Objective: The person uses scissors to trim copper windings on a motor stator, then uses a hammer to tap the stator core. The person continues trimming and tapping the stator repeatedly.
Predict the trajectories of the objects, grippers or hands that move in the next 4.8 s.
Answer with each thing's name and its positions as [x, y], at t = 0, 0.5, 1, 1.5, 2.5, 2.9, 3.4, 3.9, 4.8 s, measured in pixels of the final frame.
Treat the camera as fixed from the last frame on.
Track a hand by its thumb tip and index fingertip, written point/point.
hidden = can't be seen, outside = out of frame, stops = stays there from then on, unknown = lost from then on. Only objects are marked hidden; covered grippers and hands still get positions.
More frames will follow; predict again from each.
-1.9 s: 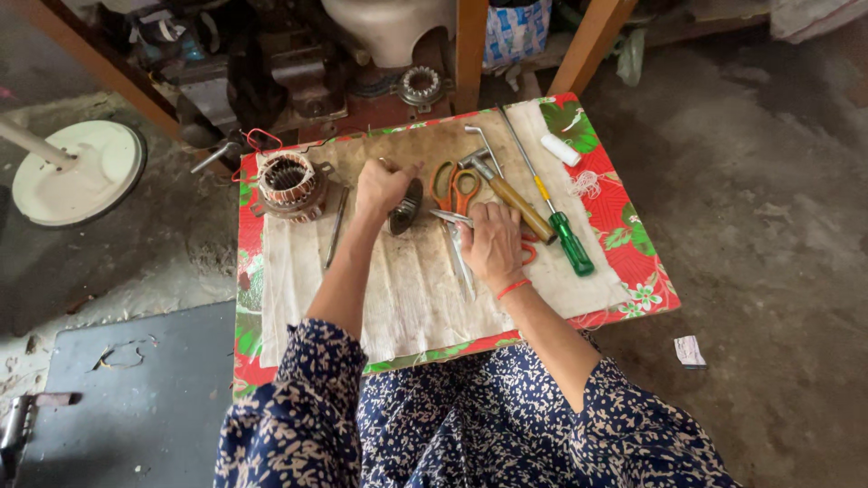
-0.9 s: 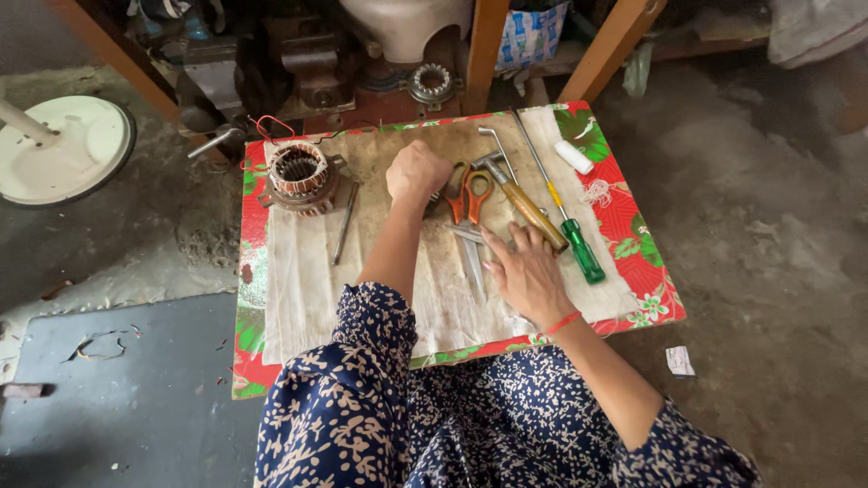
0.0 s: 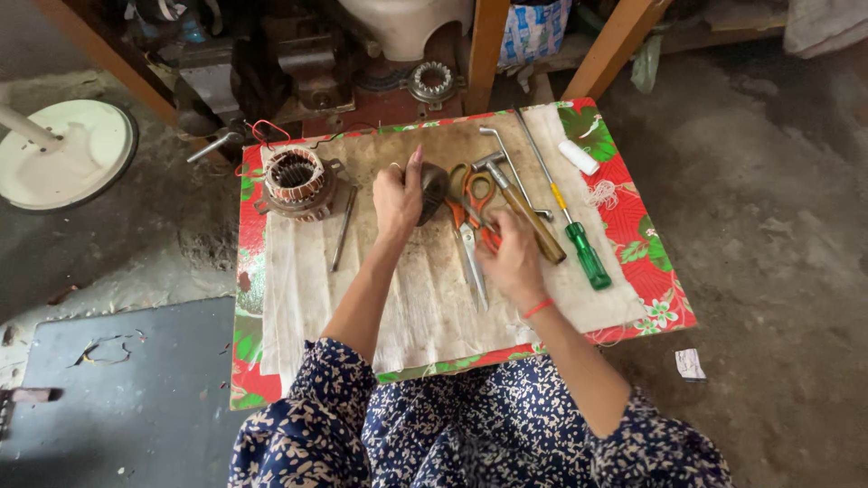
needle-nose pliers with orange-red handles: [481, 226] [496, 217] [482, 236] [480, 234] [481, 236] [472, 231] [465, 223] [470, 216] [495, 228]
left hand: [418, 153]/[406, 188] [439, 158]/[411, 166] [435, 157]/[409, 155] [435, 155]/[410, 151] [427, 155]/[412, 150] [431, 156]/[413, 151] [436, 155]/[417, 152] [441, 158]/[425, 159] [443, 157]/[418, 154]
right hand: [482, 240]/[491, 212] [493, 223]/[501, 219] [478, 238]/[489, 237] [474, 236]/[486, 235] [478, 238]/[487, 235] [473, 237]/[479, 229] [455, 228]/[470, 218] [459, 224]/[472, 214] [491, 232]/[500, 227]

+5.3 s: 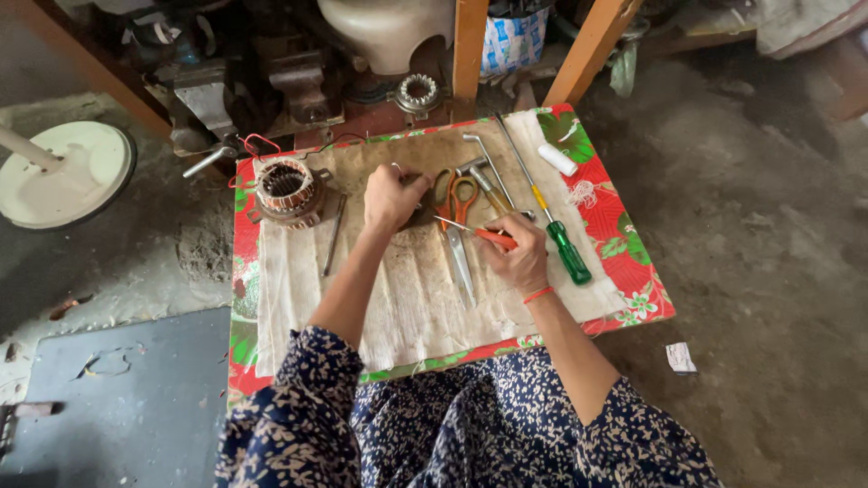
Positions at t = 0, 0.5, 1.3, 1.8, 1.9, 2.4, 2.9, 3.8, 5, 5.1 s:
needle-nose pliers with orange-red handles: [481, 233] [479, 232] [470, 240] [472, 241] [470, 240] [452, 234] [459, 227] [468, 232] [481, 235] [481, 232]
left hand: [430, 176]/[419, 176] [438, 167]/[413, 167] [429, 167]/[404, 165] [425, 167]/[404, 168] [424, 168]/[405, 170] [436, 176]/[409, 176] [431, 175]/[411, 175] [433, 173]/[412, 169] [416, 164]/[401, 161] [416, 160]/[406, 154]
right hand: [481, 233]/[489, 227] [476, 235]/[486, 232] [464, 243]/[476, 240] [465, 244]/[476, 240] [463, 243]/[474, 240] [443, 239]/[452, 228] [451, 225]/[455, 217] [470, 236]/[472, 232] [475, 235]/[489, 237] [475, 235]/[489, 236]

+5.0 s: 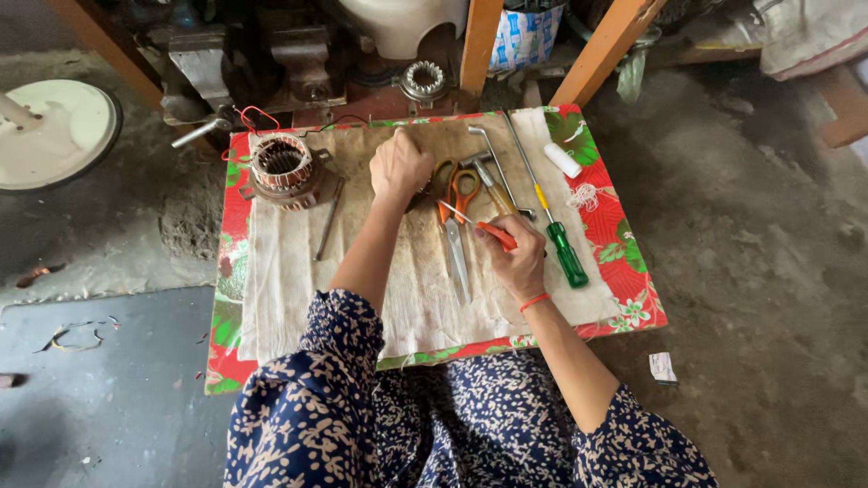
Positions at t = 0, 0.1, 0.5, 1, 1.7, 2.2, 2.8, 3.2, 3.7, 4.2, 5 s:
bare gray metal stator core: [419, 191] [416, 183] [412, 175] [407, 174] [412, 176] stops
needle-nose pliers with orange-red handles: [483, 226] [483, 224] [483, 225] [484, 225] [466, 217] [449, 215] [454, 200] [441, 206] [476, 197] [467, 226] [463, 230]
left hand: [422, 149]/[406, 145] [422, 145]/[412, 138] [402, 181]/[379, 161] [409, 195]/[380, 168] [415, 199]/[395, 183] [416, 202]/[396, 183] [414, 201]/[397, 183] [415, 203]/[396, 186] [415, 200]/[396, 182] [415, 200]/[396, 184] [415, 198]/[395, 177]
right hand: [477, 226]/[490, 230] [476, 226]/[491, 229] [479, 226]/[492, 226] [479, 227]/[492, 226] [467, 223]/[475, 217] [446, 217]/[455, 215] [446, 201]/[467, 204] [438, 207]/[449, 206] [472, 194]/[489, 203] [480, 220]/[477, 212] [477, 235]/[467, 231]

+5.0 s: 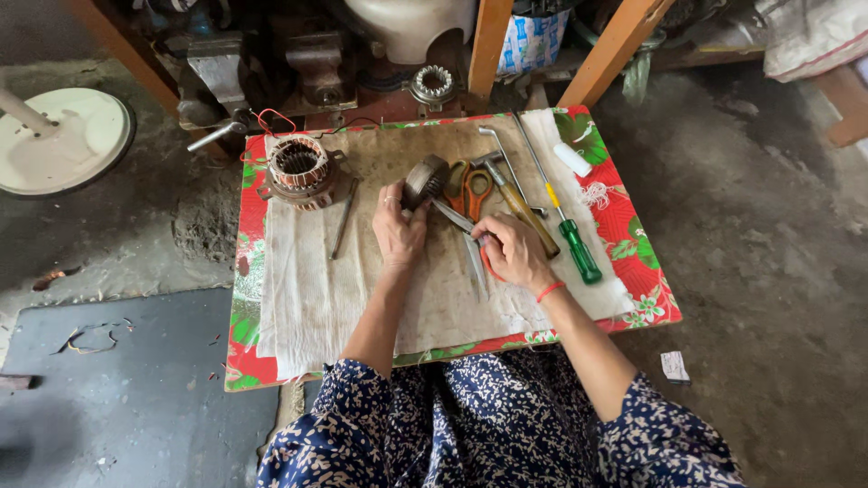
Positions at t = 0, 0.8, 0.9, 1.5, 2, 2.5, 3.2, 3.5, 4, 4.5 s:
needle-nose pliers with orange-red handles: [473, 232] [471, 233] [473, 241] [485, 225] [485, 223] [490, 221] [486, 222] [477, 223] [473, 213] [468, 214]
left hand: [426, 202]/[406, 182] [429, 206]/[406, 179] [426, 204]/[405, 180] [426, 205]/[406, 186] [425, 205]/[405, 188] [426, 205]/[405, 188] [425, 206]/[404, 188] [427, 208]/[408, 197] [443, 146]/[430, 155] [434, 152]/[425, 163]
right hand: [487, 236]/[478, 232] [470, 282]/[479, 239] [476, 282]/[477, 245] [483, 241]/[483, 218] [485, 238]/[483, 214] [493, 236]/[488, 211] [490, 237]/[485, 213] [479, 241]/[472, 216] [476, 236]/[472, 213] [471, 239]/[464, 217]

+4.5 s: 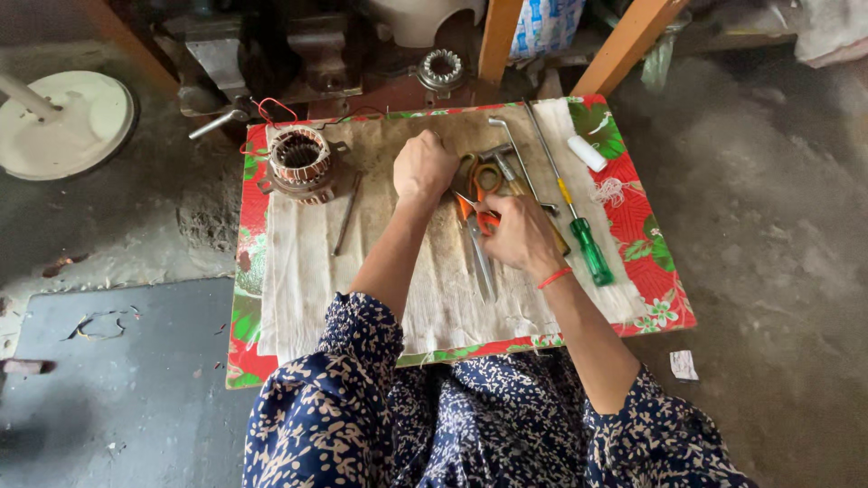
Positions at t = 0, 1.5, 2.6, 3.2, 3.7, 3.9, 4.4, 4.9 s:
needle-nose pliers with orange-red handles: [480, 209] [485, 218] [462, 215] [470, 194] [475, 193] [476, 194] [477, 223] [473, 217]
right hand: [483, 235]/[476, 211] [485, 235]/[484, 219] [461, 234]/[469, 220] [469, 207]/[474, 201] [481, 204]/[485, 211] [483, 205]/[484, 210] [475, 238]/[477, 225] [470, 233]/[475, 219]

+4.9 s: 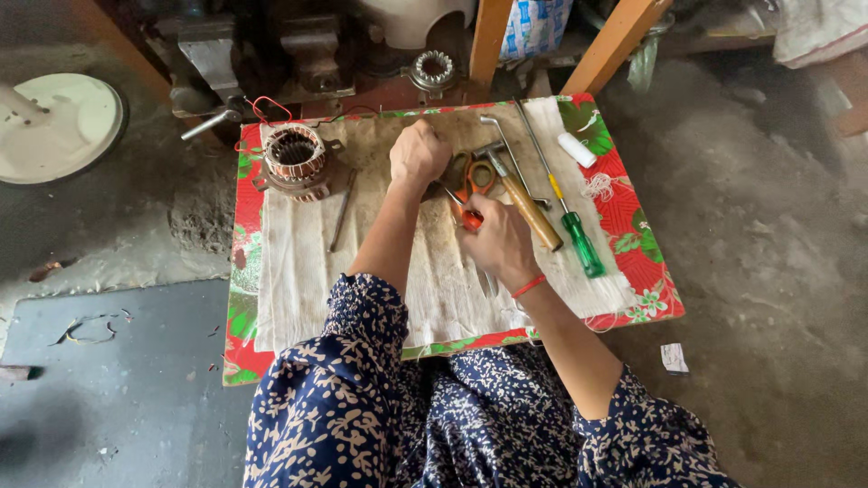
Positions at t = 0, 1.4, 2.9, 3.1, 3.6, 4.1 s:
needle-nose pliers with orange-red handles: [465, 211] [454, 196] [467, 209] [475, 211] [463, 202] [462, 201]
right hand: [462, 227]/[467, 214] [453, 204]/[458, 198] [464, 226]/[468, 212] [474, 227]/[477, 209] [464, 214]/[465, 204] [461, 209]/[466, 201]

